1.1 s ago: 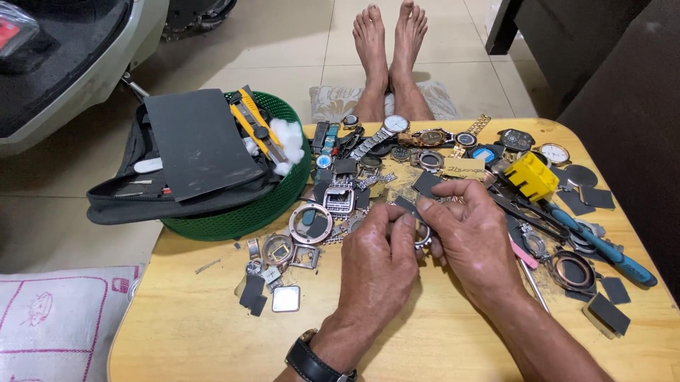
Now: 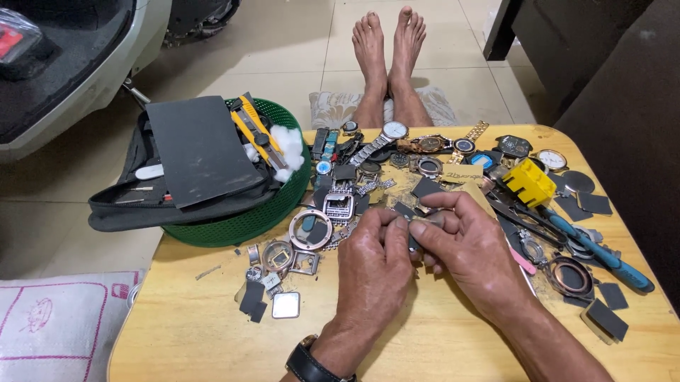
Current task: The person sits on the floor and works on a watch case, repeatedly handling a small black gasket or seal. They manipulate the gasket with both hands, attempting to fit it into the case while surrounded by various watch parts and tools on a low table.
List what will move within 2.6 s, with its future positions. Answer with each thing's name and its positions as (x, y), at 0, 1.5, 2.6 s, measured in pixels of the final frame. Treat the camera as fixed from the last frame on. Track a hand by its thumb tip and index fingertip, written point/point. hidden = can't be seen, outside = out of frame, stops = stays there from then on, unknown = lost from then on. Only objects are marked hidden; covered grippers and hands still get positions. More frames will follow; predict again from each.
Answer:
small black sandpaper-like piece: (413, 238) (409, 213) (415, 236)
right hand: (418, 231)/(421, 202) (429, 210)/(431, 200) (421, 228)/(423, 198)

